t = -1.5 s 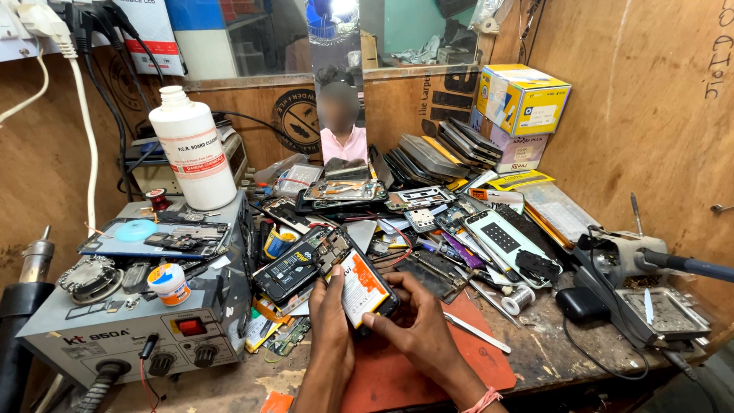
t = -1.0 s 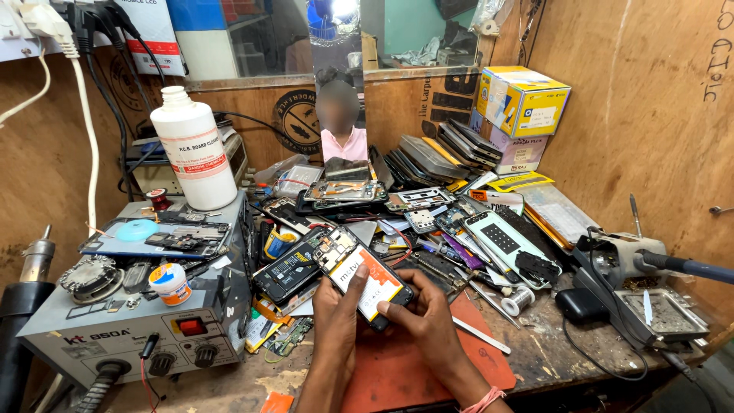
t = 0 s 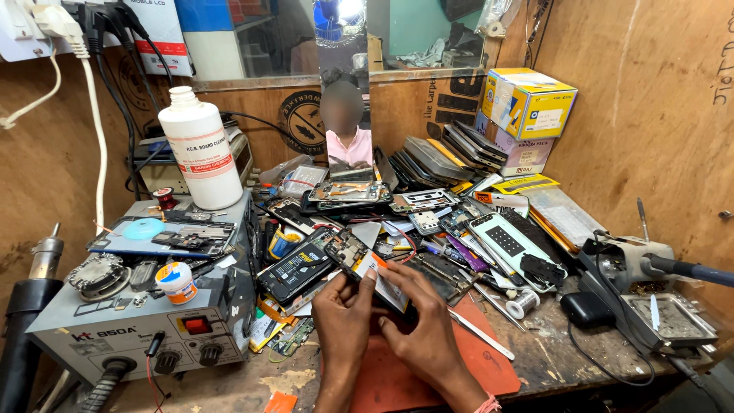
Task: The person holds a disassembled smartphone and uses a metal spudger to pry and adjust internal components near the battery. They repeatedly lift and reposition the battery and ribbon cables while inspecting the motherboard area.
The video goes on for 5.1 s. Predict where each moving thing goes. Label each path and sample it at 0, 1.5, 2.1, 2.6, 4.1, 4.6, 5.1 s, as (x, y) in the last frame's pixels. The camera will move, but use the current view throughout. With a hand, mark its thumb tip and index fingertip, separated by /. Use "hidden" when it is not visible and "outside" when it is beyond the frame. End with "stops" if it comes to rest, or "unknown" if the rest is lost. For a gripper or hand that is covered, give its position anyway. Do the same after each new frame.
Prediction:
disassembled smartphone with exposed battery: (369, 273) (373, 271) (343, 297) (362, 279) (363, 281) (372, 278) (371, 277)
small thin metal pry tool: hidden hidden hidden hidden (359, 266) (362, 246) (359, 248)
left hand: (370, 274)/(374, 272) (334, 265)/(366, 261) (325, 272)/(349, 282) (341, 249)/(370, 263) (338, 246)/(380, 254) (351, 241)/(383, 244) (349, 240)/(379, 259)
right hand: (385, 320)/(383, 270) (375, 321)/(383, 271) (441, 289)/(447, 285) (472, 299)/(477, 301) (368, 275)/(368, 260) (366, 253)/(366, 239) (365, 256)/(364, 242)

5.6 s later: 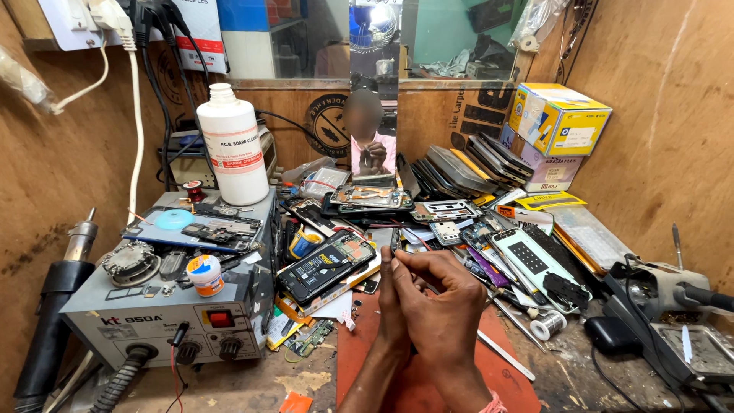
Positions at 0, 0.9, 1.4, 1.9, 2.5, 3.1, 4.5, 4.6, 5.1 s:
disassembled smartphone with exposed battery: (396, 270) (402, 270) (402, 271) (405, 270) (401, 270) (406, 273) (422, 295) stops
small thin metal pry tool: hidden hidden hidden hidden hidden hidden (430, 265) (430, 266) (440, 253)
left hand: (384, 254)/(414, 277) (388, 253)/(414, 278) (390, 255)/(415, 280) (394, 254)/(419, 279) (382, 252)/(402, 284) (389, 251)/(409, 278) (415, 258)/(430, 286) (415, 257)/(431, 288) (422, 258)/(434, 293)
right hand: (398, 264)/(402, 253) (406, 267)/(408, 253) (406, 268)/(410, 255) (409, 273)/(412, 262) (410, 292)/(412, 276) (417, 283)/(418, 269) (441, 275)/(436, 266) (442, 272)/(437, 264) (449, 258)/(449, 250)

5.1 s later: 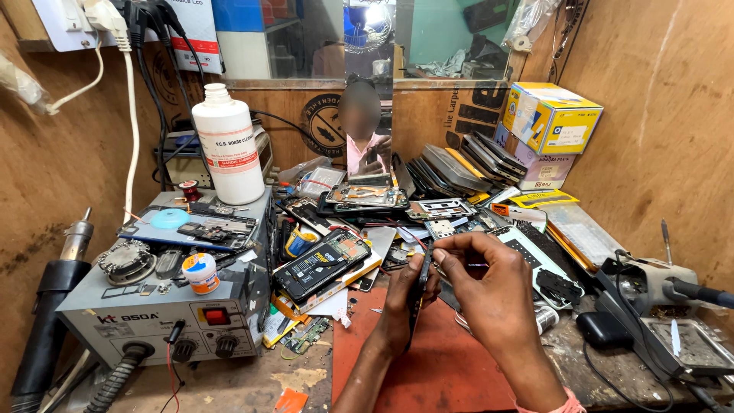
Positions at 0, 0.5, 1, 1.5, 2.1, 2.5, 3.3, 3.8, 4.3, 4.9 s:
small thin metal pry tool: (431, 250) (429, 253) (435, 250) (436, 250) (437, 252) (437, 248) (433, 270) (431, 279) (430, 274) (426, 282)
right hand: (440, 255)/(440, 247) (440, 260)/(440, 250) (444, 254)/(445, 246) (444, 253)/(447, 245) (446, 257)/(447, 247) (445, 250)/(448, 242) (443, 275)/(445, 264) (441, 285)/(442, 271) (440, 282)/(439, 266) (435, 289)/(437, 273)

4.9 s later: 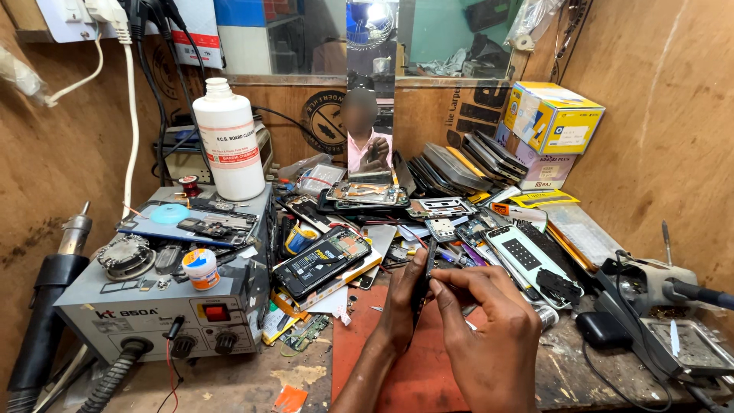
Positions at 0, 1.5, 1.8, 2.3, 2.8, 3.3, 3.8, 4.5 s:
disassembled smartphone with exposed battery: (422, 287) (397, 286) (394, 286) (375, 282) (377, 283) (377, 283) (385, 279) (390, 279)
small thin metal pry tool: (429, 279) hidden hidden hidden (406, 327) (400, 330) (401, 324) (405, 325)
left hand: (416, 254)/(435, 281) (373, 246)/(406, 264) (373, 242)/(399, 269) (352, 252)/(383, 267) (360, 256)/(381, 271) (356, 257)/(382, 272) (366, 253)/(393, 272) (354, 248)/(399, 270)
right hand: (438, 287)/(440, 270) (426, 298)/(433, 277) (441, 295)/(438, 288) (431, 311)/(425, 306) (415, 334)/(411, 319) (409, 338)/(405, 325) (408, 331)/(405, 316) (411, 332)/(412, 316)

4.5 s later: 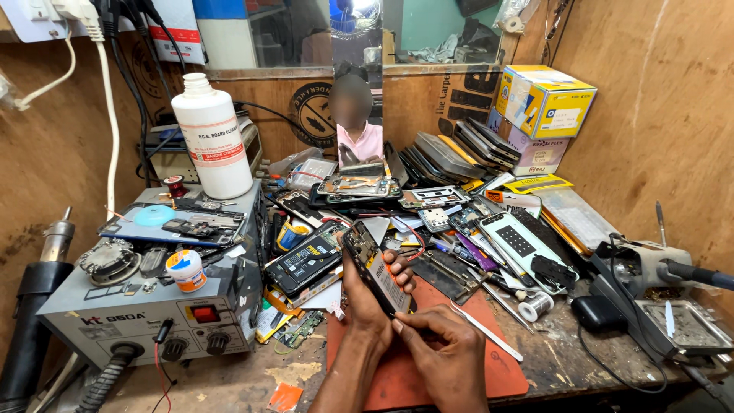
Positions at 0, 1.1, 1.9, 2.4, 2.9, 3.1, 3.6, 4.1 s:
disassembled smartphone with exposed battery: (377, 272) (382, 271) (377, 274) (379, 276) (373, 274) (371, 275) (368, 285) (366, 285)
small thin metal pry tool: (393, 318) (393, 306) (396, 322) (401, 331) (410, 336) (407, 331) (402, 336) (397, 336)
left hand: (339, 242)/(386, 262) (349, 241)/(392, 265) (339, 244)/(384, 266) (339, 243)/(386, 264) (332, 246)/(378, 265) (329, 247)/(376, 266) (324, 256)/(370, 273) (329, 256)/(369, 274)
right hand: (400, 324)/(400, 309) (402, 314)/(403, 303) (404, 329)/(406, 314) (409, 339)/(411, 329) (419, 342)/(419, 331) (418, 343)/(419, 333) (412, 344)/(411, 334) (406, 343)/(407, 331)

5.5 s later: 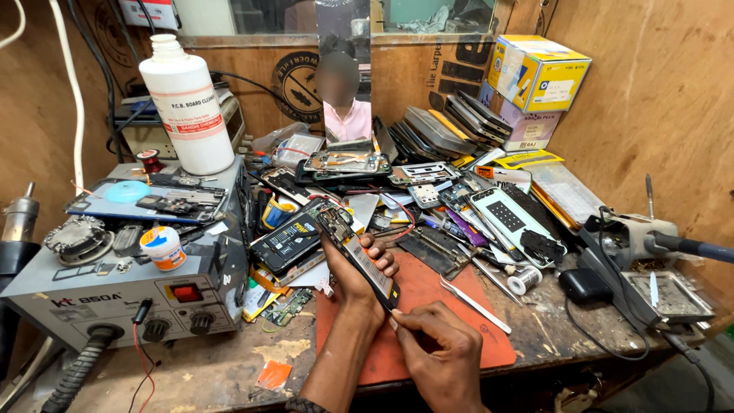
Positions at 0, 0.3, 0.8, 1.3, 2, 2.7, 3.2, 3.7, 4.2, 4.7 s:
disassembled smartphone with exposed battery: (359, 257) (360, 257) (362, 257) (361, 260) (358, 258) (344, 261) (348, 258) (349, 261) (343, 260) (343, 262)
small thin metal pry tool: (390, 314) (388, 313) (389, 314) (393, 316) (392, 314) (390, 311) (388, 308) (386, 307) (399, 317) (400, 325)
left hand: (317, 231)/(363, 248) (320, 230)/(366, 248) (322, 226)/(367, 247) (320, 229)/(366, 247) (315, 230)/(361, 247) (299, 237)/(348, 249) (303, 234)/(351, 246) (305, 235)/(352, 249) (298, 240)/(347, 248) (296, 239)/(344, 250)
right hand: (397, 323)/(399, 317) (394, 321)/(396, 314) (395, 321)/(397, 314) (400, 323)/(401, 315) (399, 320)/(400, 323) (401, 330)/(399, 318) (396, 313)/(397, 313) (389, 312)/(391, 311) (406, 318)/(396, 314) (414, 313)/(411, 322)

